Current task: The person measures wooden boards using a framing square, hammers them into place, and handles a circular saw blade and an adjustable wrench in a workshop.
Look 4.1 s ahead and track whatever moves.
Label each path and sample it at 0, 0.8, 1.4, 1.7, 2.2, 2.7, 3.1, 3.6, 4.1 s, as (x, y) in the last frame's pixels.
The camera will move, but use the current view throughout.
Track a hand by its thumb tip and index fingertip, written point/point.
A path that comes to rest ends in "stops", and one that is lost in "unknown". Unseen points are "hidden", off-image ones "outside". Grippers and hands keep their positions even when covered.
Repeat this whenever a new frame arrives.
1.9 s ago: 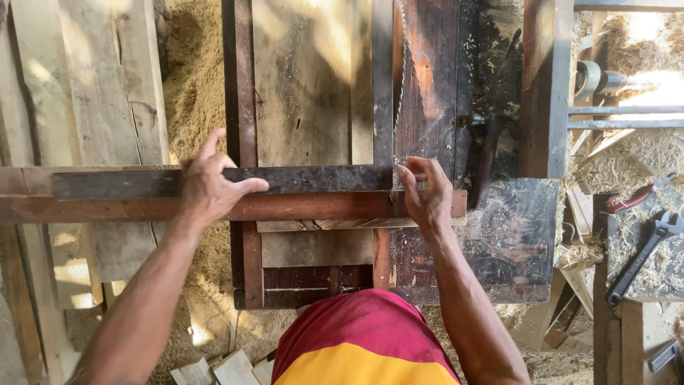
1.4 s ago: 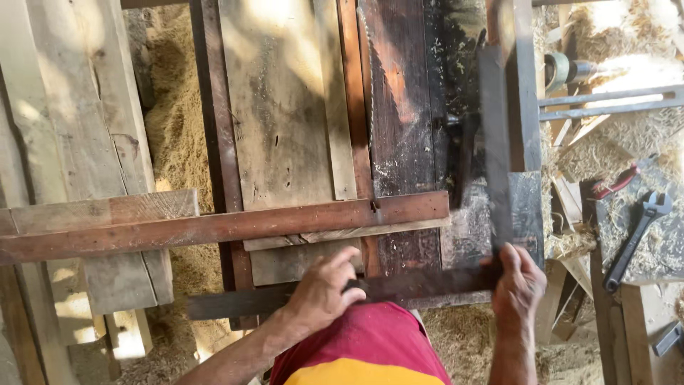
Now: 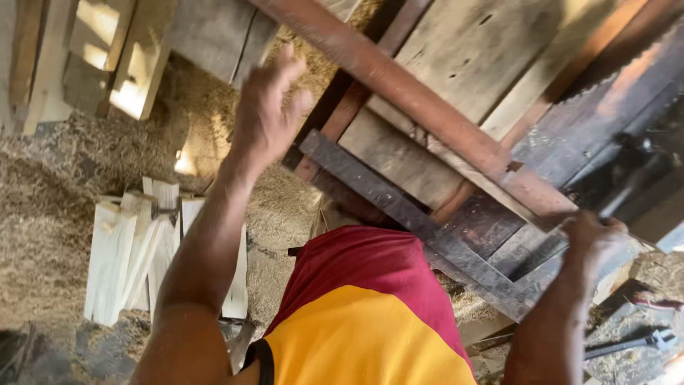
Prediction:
metal framing square: (454, 251) (459, 246) (478, 246) stops
claw hammer: (622, 190) (466, 321) (423, 343) (415, 335) (433, 309) (506, 240) outside outside outside
left hand: (321, 100)/(313, 58) (394, 201)/(403, 197) (296, 151)/(292, 115) (374, 42)/outside (420, 14)/outside outside outside outside outside
right hand: (590, 217)/(596, 217) (464, 300)/(476, 301) (419, 323)/(419, 324) (407, 320)/(407, 322) (410, 312)/(414, 315) (472, 253)/(467, 251) (584, 91)/(584, 91) outside outside

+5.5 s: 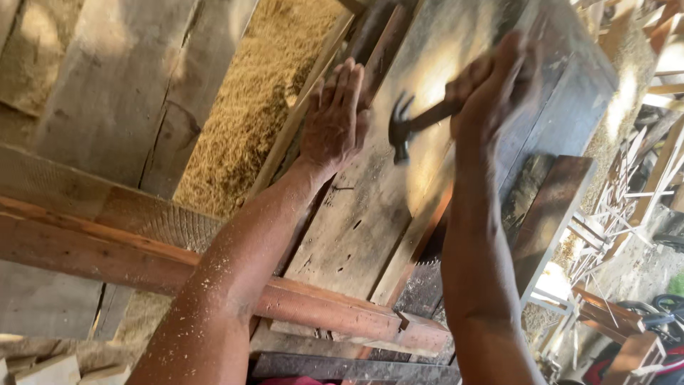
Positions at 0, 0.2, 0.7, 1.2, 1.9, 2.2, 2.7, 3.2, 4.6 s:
claw hammer: (433, 115) (405, 66) (404, 59) (384, 64) (383, 54) (377, 65) (378, 64) hidden hidden
left hand: (363, 111)/(352, 68) (364, 112)/(349, 66) (376, 116)/(349, 64) (378, 119)/(351, 62) (377, 125)/(347, 63) (378, 124)/(349, 63) (374, 122)/(345, 62) (369, 121)/(343, 65) (373, 131)/(348, 70)
right hand: (511, 32)/(491, 60) outside outside outside outside/(367, 17) outside/(310, 13) outside/(341, 12) unknown

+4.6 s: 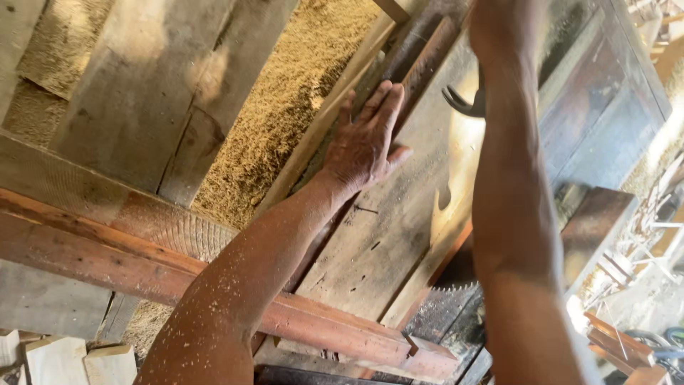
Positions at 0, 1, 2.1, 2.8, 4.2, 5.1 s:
claw hammer: hidden (541, 103) (525, 122) (437, 241) outside outside
left hand: (413, 155)/(399, 88) (409, 145)/(398, 86) (412, 138)/(403, 80) (382, 169)/(384, 123) outside outside

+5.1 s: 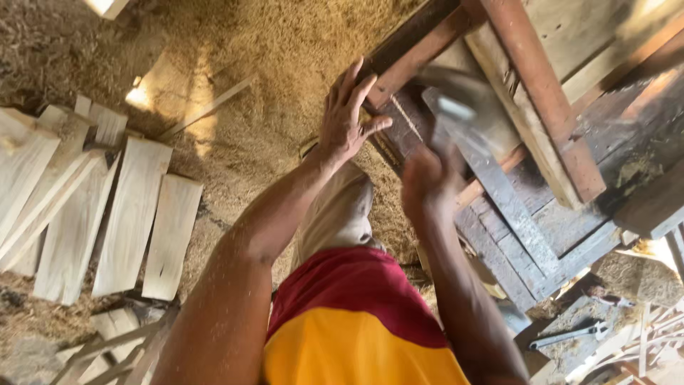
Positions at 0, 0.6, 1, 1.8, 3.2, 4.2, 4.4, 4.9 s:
metal framing square: (510, 209) (510, 209) (510, 209) (510, 209) (510, 209) (532, 239) (521, 247) (481, 269)
claw hammer: (444, 134) (421, 115) (422, 168) (420, 147) (435, 115) (509, 337) (521, 347) (554, 343)
left hand: (392, 123)/(371, 73) (386, 133)/(371, 79) (377, 133)/(382, 84) (364, 118)/(400, 93) (360, 127)/(399, 87) (499, 177)/(530, 180) (475, 208)/(502, 193) (423, 198)/(474, 192)
right hand: (428, 151)/(418, 151) (421, 125)/(411, 138) (421, 177)/(427, 165) (415, 164)/(416, 159) (420, 139)/(418, 142) (488, 311)/(477, 315) (498, 326)/(492, 325) (519, 329)/(531, 321)

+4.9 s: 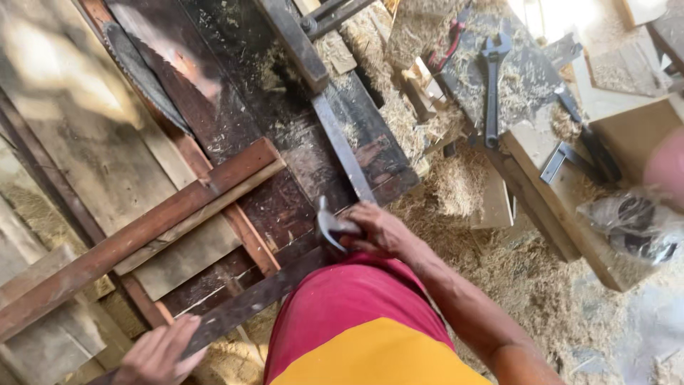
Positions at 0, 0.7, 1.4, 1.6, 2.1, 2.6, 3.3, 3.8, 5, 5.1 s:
metal framing square: (283, 283) (269, 263) (465, 13) outside outside (420, 57) stops
claw hammer: (342, 227) (334, 246) (492, 50) (485, 18) (474, 33) (479, 89) (518, 160) stops
wooden saw sled with long reddish fence: (144, 233) (144, 233) (144, 233) (144, 233) (144, 233) (144, 233) (144, 233) (144, 233) (164, 228) (171, 242)
left hand: (203, 354)/(191, 319) (126, 280)/(131, 239) (302, 232)/(289, 194) (303, 243)/(287, 211) (288, 252)/(272, 229) (281, 251)/(268, 228) (283, 261)/(269, 241) (291, 251)/(273, 232) (154, 257)/(100, 233) (164, 269)/(111, 247)
right hand: (346, 244)/(345, 224) (338, 261)/(343, 235) (474, 44)/(493, 49) (474, 21)/(489, 21) (462, 39)/(475, 38) (474, 98)/(480, 93) (462, 97)/(455, 101) (462, 121)/(464, 133) (187, 210)/(198, 183) (197, 209)/(212, 196)

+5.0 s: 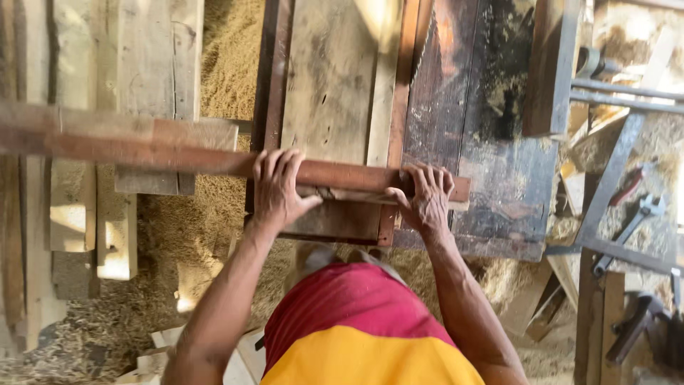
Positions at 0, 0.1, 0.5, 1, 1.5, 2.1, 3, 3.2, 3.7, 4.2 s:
wooden saw sled with long reddish fence: (337, 176) (334, 193) (335, 99) (351, 56) (356, 165) (361, 137) (354, 172) (366, 193) (376, 190) (350, 199)
left hand: (319, 200)/(301, 151) (322, 218)/(301, 170) (334, 127)/(309, 69) (335, 96)/(316, 33) (333, 198)/(314, 148) (357, 165)/(338, 106) (351, 199)/(330, 150) (352, 224)/(338, 176) (374, 198)/(346, 168) (338, 150)/(326, 169)
right hand: (389, 188)/(407, 168) (399, 195)/(409, 187) (439, 85)/(441, 85) (453, 44)/(449, 42) (443, 164)/(442, 157) (492, 112)/(488, 125) (476, 173)/(476, 181) (477, 199)/(481, 197) (556, 282)/(536, 278) (552, 255)/(538, 263)

